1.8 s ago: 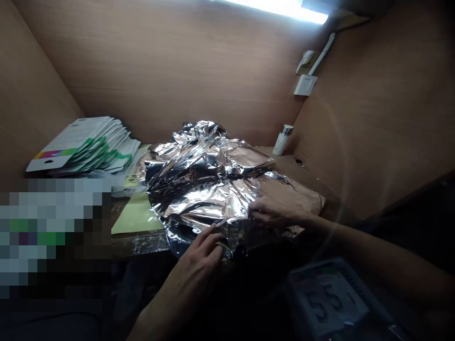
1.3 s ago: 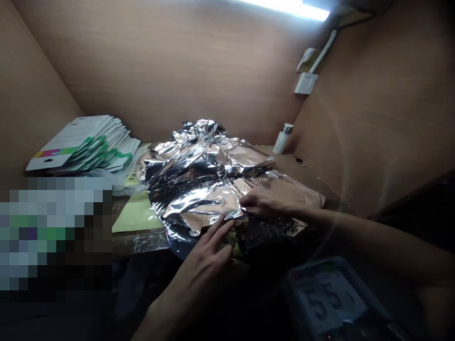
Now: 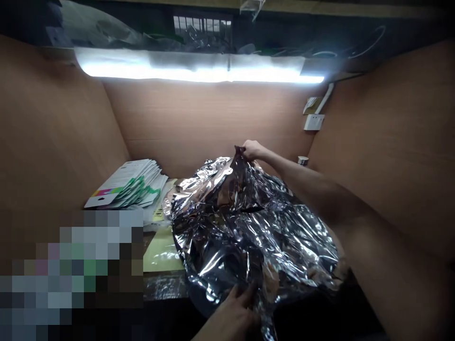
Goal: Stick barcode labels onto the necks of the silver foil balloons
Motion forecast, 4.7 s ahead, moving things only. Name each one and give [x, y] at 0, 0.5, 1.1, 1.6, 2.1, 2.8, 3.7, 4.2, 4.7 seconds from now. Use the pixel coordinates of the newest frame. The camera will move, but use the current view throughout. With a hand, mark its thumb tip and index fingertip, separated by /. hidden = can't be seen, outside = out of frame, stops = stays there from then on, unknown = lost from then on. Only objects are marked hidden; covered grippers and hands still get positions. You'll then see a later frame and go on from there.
silver foil balloon: [238, 194] [228, 191] [221, 202] [221, 202] [221, 202] [221, 202] hidden hidden hidden
silver foil balloon: [245, 258] [245, 258] [245, 258] [245, 258] [245, 258] [236, 252] [221, 203] [240, 189] [228, 204]
left hand: [263, 334]/[265, 329] outside [220, 288]/[213, 308] [233, 296]/[229, 327] outside [242, 340]/outside [243, 337]/outside [246, 321]/outside [226, 301]/[234, 315]
right hand: [237, 159]/[241, 159] [225, 182]/[219, 167] [234, 214]/[234, 220] [258, 332]/[241, 318] [261, 290]/[270, 300] [269, 278]/[283, 286] [231, 193]/[230, 187] [258, 171]/[259, 167] [240, 316]/[225, 297]

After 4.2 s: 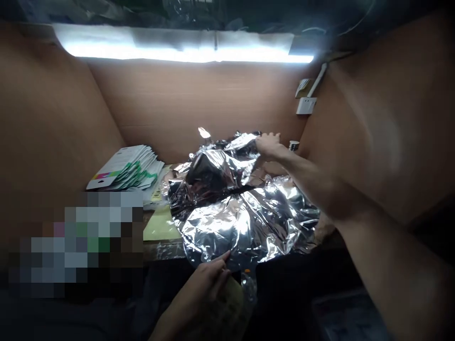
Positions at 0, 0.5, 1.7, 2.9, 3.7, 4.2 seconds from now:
yellow barcode label sheet: [229, 305] [215, 305] [223, 325] [231, 290] [225, 320] [229, 326]
silver foil balloon: [227, 169] [216, 181] [216, 181] hidden hidden hidden
silver foil balloon: [238, 225] [238, 225] [238, 225] hidden [214, 179] [214, 179]
left hand: [228, 268]/[229, 282] [211, 253]/[219, 264] [223, 279]/[221, 296] [222, 274]/[227, 282] [215, 270]/[214, 262] [219, 269]/[217, 281]
right hand: [244, 151]/[246, 148] [223, 263]/[211, 252] [249, 256]/[255, 248] unknown

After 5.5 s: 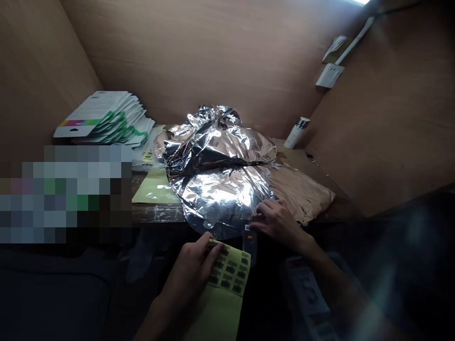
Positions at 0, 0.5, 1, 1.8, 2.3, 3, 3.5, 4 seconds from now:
yellow barcode label sheet: [222, 292] [243, 268] [251, 281] hidden hidden [207, 245] [221, 269] [222, 280]
silver foil balloon: [229, 197] [229, 187] [234, 189] [238, 185] [232, 181] [208, 138] [217, 141] [217, 141]
small barcode label: [248, 227] [251, 222] [253, 217] hidden hidden hidden hidden hidden
left hand: [222, 244]/[217, 258] [243, 249]/[249, 248] [247, 245]/[248, 252] [246, 237]/[250, 236] [246, 242]/[250, 237] [201, 213]/[198, 227] [216, 220]/[212, 232] [217, 225]/[208, 243]
right hand: [249, 226]/[258, 219] [257, 212]/[262, 216] [274, 222]/[269, 224] [253, 195]/[266, 202] [263, 176]/[268, 179] [219, 121]/[216, 121] [251, 240]/[240, 229] [248, 239]/[241, 235]

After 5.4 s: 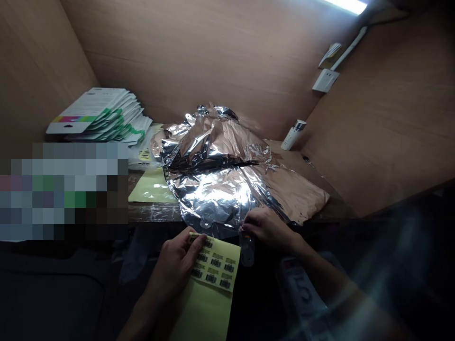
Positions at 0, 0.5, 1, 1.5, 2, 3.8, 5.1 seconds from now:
yellow barcode label sheet: [209, 287] [220, 270] [244, 267] [265, 275] [270, 268] [230, 245] hidden
silver foil balloon: [224, 197] [222, 193] [222, 189] [224, 187] [222, 188] [210, 137] [219, 139]
small barcode label: [242, 229] [246, 225] [250, 222] [254, 218] hidden hidden hidden
left hand: [207, 237]/[197, 255] [220, 248]/[219, 254] [246, 245]/[247, 248] [256, 240]/[253, 251] [260, 233]/[262, 232] [218, 221]/[213, 235] [225, 251]/[223, 258]
right hand: [243, 227]/[246, 228] [252, 219]/[258, 222] [267, 221]/[265, 218] [267, 214]/[276, 220] [265, 218]/[272, 223] [223, 123]/[221, 125] [246, 220]/[251, 224]

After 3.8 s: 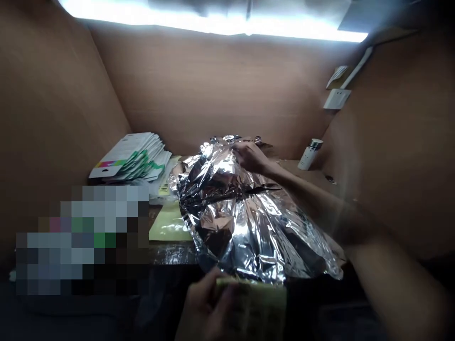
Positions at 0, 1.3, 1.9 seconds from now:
silver foil balloon: [224, 170] [233, 173] [233, 173]
left hand: [236, 274]/[232, 291] [247, 307]/[245, 316] [245, 304]/[242, 312]
right hand: [236, 157]/[234, 157] [269, 267]/[275, 271] [286, 282]/[277, 270]

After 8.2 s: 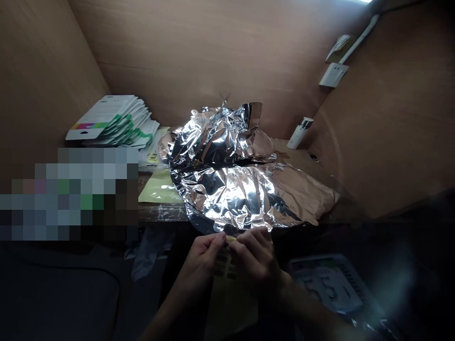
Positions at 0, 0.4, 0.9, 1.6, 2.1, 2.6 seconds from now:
yellow barcode label sheet: [233, 289] [235, 267] [236, 266] [237, 264] [212, 159] hidden
silver foil balloon: [235, 196] [235, 196] [235, 196] [233, 190] [249, 155] [239, 122]
left hand: [228, 234]/[230, 257] [237, 247]/[234, 258] [231, 245]/[227, 250] [241, 229]/[235, 241] [225, 139]/[219, 148] unknown
right hand: [234, 254]/[230, 251] [268, 222]/[268, 226] [257, 224]/[260, 226] [265, 204]/[276, 212] [290, 206]/[288, 207] [252, 137]/[252, 124]

